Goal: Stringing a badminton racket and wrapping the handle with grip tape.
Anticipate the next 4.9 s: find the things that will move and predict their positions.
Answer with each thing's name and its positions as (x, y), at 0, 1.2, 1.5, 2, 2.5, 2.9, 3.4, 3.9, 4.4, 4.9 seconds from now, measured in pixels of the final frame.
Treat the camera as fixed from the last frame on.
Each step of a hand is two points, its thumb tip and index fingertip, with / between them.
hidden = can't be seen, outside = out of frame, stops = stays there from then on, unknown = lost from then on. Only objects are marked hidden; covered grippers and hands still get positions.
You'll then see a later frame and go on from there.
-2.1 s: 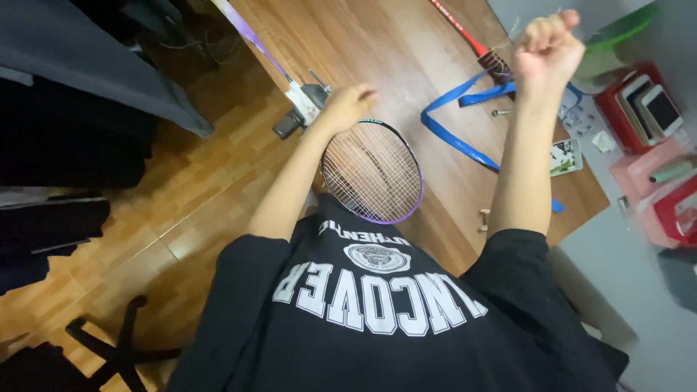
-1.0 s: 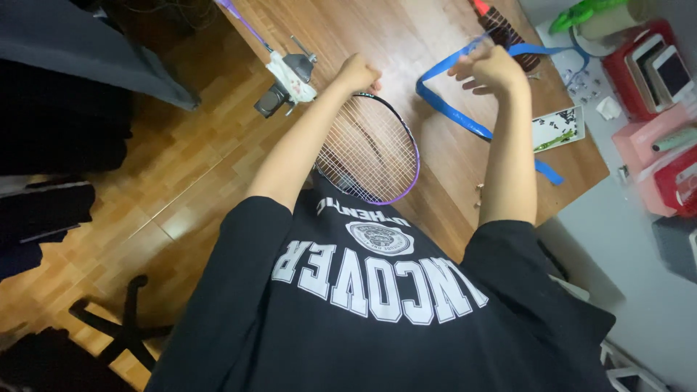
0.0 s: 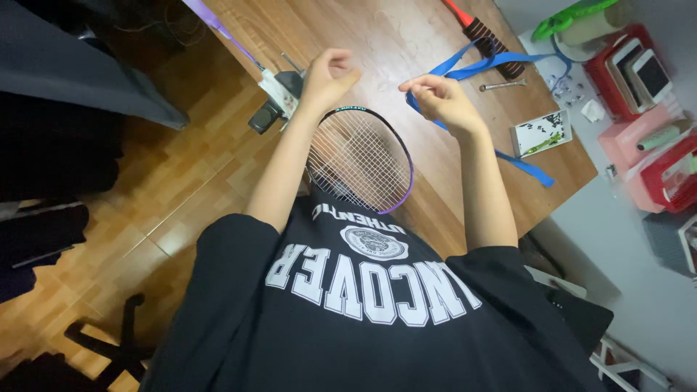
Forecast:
white racket string: (381, 85) (393, 90) (391, 79) (376, 96) (414, 84) (417, 90) (397, 87) (392, 97) (390, 95) (384, 107)
left hand: (362, 74)/(350, 56) (356, 97)/(350, 93) (368, 93)/(360, 100) (369, 93)/(368, 88) (369, 89)/(366, 90) (412, 94)/(415, 83) (389, 85)/(385, 82) (393, 105)/(391, 102) (386, 98)/(383, 96) (381, 106)/(376, 111)
right hand: (415, 87)/(404, 92) (442, 97)/(449, 91) (429, 81)/(428, 78) (383, 104)/(380, 100) (480, 74)/(472, 82) (415, 90)/(408, 104) (411, 93)/(411, 112) (397, 102)/(398, 92) (394, 96)/(392, 97) (389, 103)/(389, 104)

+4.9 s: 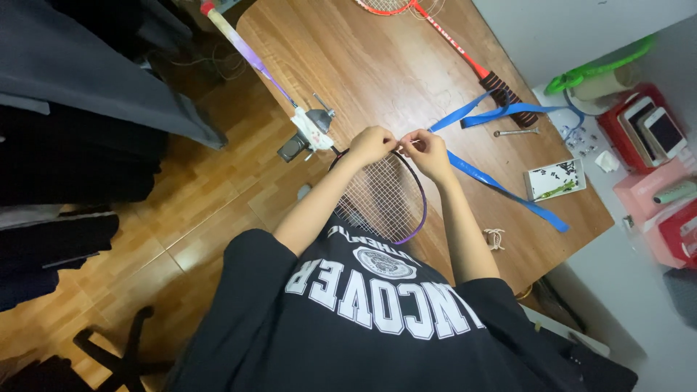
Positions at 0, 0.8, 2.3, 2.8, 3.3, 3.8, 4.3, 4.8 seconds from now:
white racket string: (399, 144) (389, 141) (383, 137) (383, 144) (384, 148) (334, 173) (327, 195) (329, 203)
left hand: (397, 142)/(392, 146) (384, 139)/(383, 141) (382, 134)/(380, 144) (382, 145)/(374, 143) (384, 152)/(378, 154) (333, 175)/(327, 174) (329, 196)/(327, 194) (328, 202)/(331, 195)
right hand: (404, 140)/(404, 141) (394, 140)/(394, 141) (388, 138)/(388, 138) (389, 141)/(390, 141) (389, 146)/(389, 144) (375, 159)/(370, 137) (330, 204)/(326, 200) (332, 203)/(330, 202)

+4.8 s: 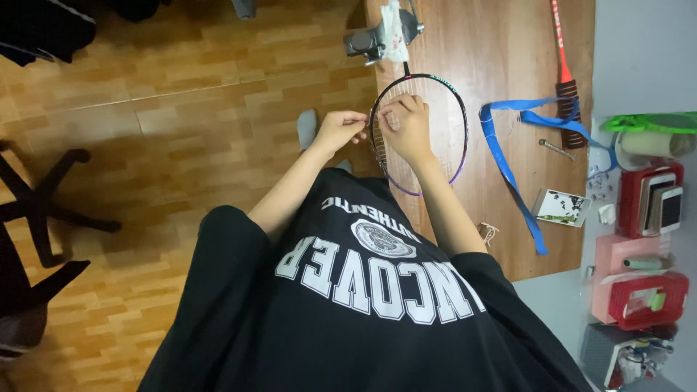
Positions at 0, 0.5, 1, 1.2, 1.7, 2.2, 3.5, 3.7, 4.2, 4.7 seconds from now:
left hand: (363, 121)/(368, 117) (365, 114)/(369, 116) (359, 106)/(360, 115) (358, 103)/(360, 113) (361, 120)/(366, 104) (367, 112)/(363, 104) (366, 114)/(366, 100) (366, 114)/(366, 100) (361, 116)/(366, 105) (359, 127)/(366, 109)

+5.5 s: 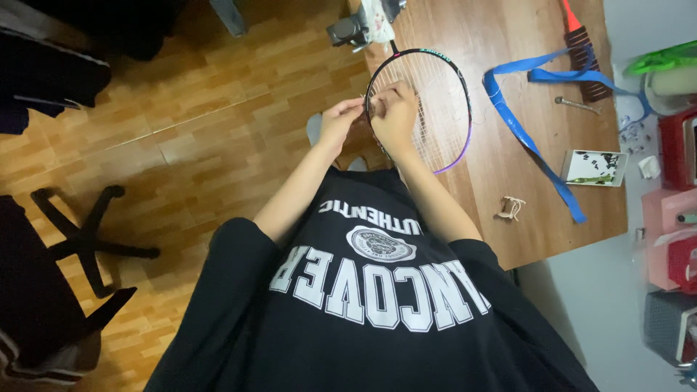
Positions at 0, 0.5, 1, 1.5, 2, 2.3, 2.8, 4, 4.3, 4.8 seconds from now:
white racket string: (365, 105) (364, 105) (361, 103) (317, 123) (249, 116) (230, 143) (280, 152) (314, 129) (317, 127) (347, 144)
left hand: (360, 107)/(363, 100) (352, 118)/(361, 102) (350, 97)/(356, 99) (275, 110)/(273, 118) (158, 96)/(153, 105) (52, 124)/(46, 129) (190, 89)/(191, 83) (327, 117)/(326, 125) (287, 147)/(283, 146) (266, 145)/(262, 146)
right hand: (378, 103)/(377, 101) (374, 103)/(375, 103) (369, 110)/(372, 103) (345, 125)/(349, 117) (301, 138)/(301, 134) (315, 130)/(321, 126) (302, 157)/(296, 169) (355, 104)/(346, 96) (311, 128)/(304, 129) (338, 141)/(330, 151)

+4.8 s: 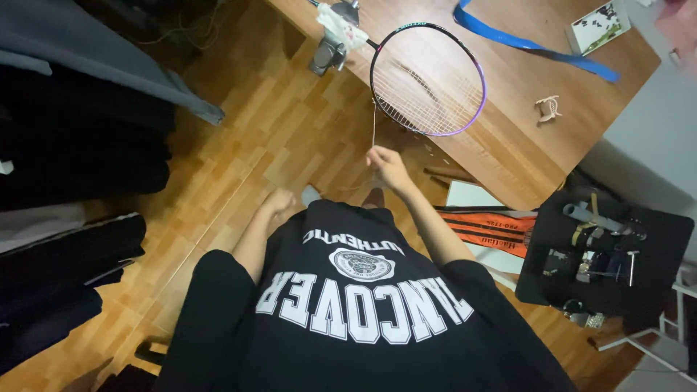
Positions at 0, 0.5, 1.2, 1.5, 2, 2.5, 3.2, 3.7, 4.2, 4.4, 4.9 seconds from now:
white racket string: (372, 147) (367, 142) (358, 140) (357, 141) (360, 141) (365, 137) stops
left hand: (304, 192)/(301, 196) (368, 134)/(369, 144) (353, 130)/(356, 140) (354, 135)/(359, 143) (354, 131)/(358, 142) (355, 133)/(359, 143) (354, 134)/(359, 144) (356, 134)/(359, 145) (355, 135)/(358, 146) (358, 134)/(362, 144) (364, 137)/(364, 147)
right hand: (370, 149)/(368, 161) (361, 173)/(360, 166) (426, 13)/(426, 15) (426, 15)/(425, 15) outside/(438, 3) (428, 16)/(418, 22) (430, 0)/outside (433, 19)/(428, 21) (432, 7)/(430, 13) (437, 15)/(433, 17) outside/(436, 5)

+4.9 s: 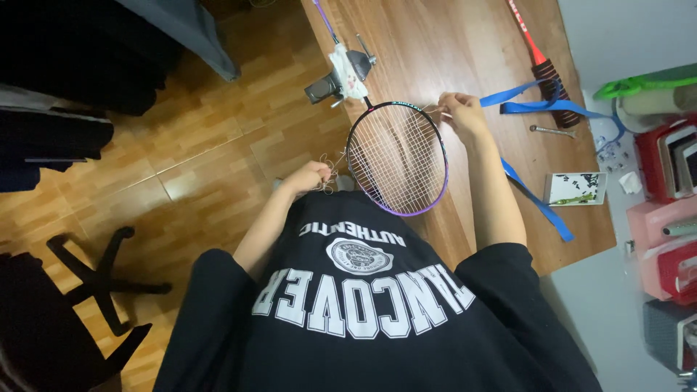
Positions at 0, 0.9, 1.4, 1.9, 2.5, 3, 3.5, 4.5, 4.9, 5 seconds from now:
purple and black badminton racket: (396, 159) (396, 159) (396, 159) (396, 159) (391, 159) (395, 151) (424, 105) (426, 76) stops
white racket string: (328, 172) (276, 148) (286, 150) (309, 151) (331, 154) hidden hidden hidden hidden hidden
blue grip tape strip: (493, 99) (493, 99) (493, 99) (493, 99) (493, 99) (493, 99) (493, 99) (481, 167) hidden hidden
small metal vise with white padding: (343, 76) (343, 76) (343, 76) (343, 76) (337, 73) (339, 69) (331, 64) (325, 69) (329, 65) (329, 65)
left hand: (330, 173)/(325, 182) (247, 137)/(245, 151) (234, 129)/(230, 144) (283, 152)/(283, 153) (335, 96)/(331, 66) (340, 90)/(335, 73) (340, 84)/(321, 63) (341, 79)/(328, 69) (324, 88)/(304, 67) (331, 95)/(314, 66)
right hand: (442, 98)/(438, 102) (320, 197)/(321, 180) (319, 166)/(303, 159) (302, 164)/(298, 164) (440, 168)/(433, 167) (443, 161)/(432, 171) (494, 66)/(504, 80) (496, 190)/(502, 185) unknown

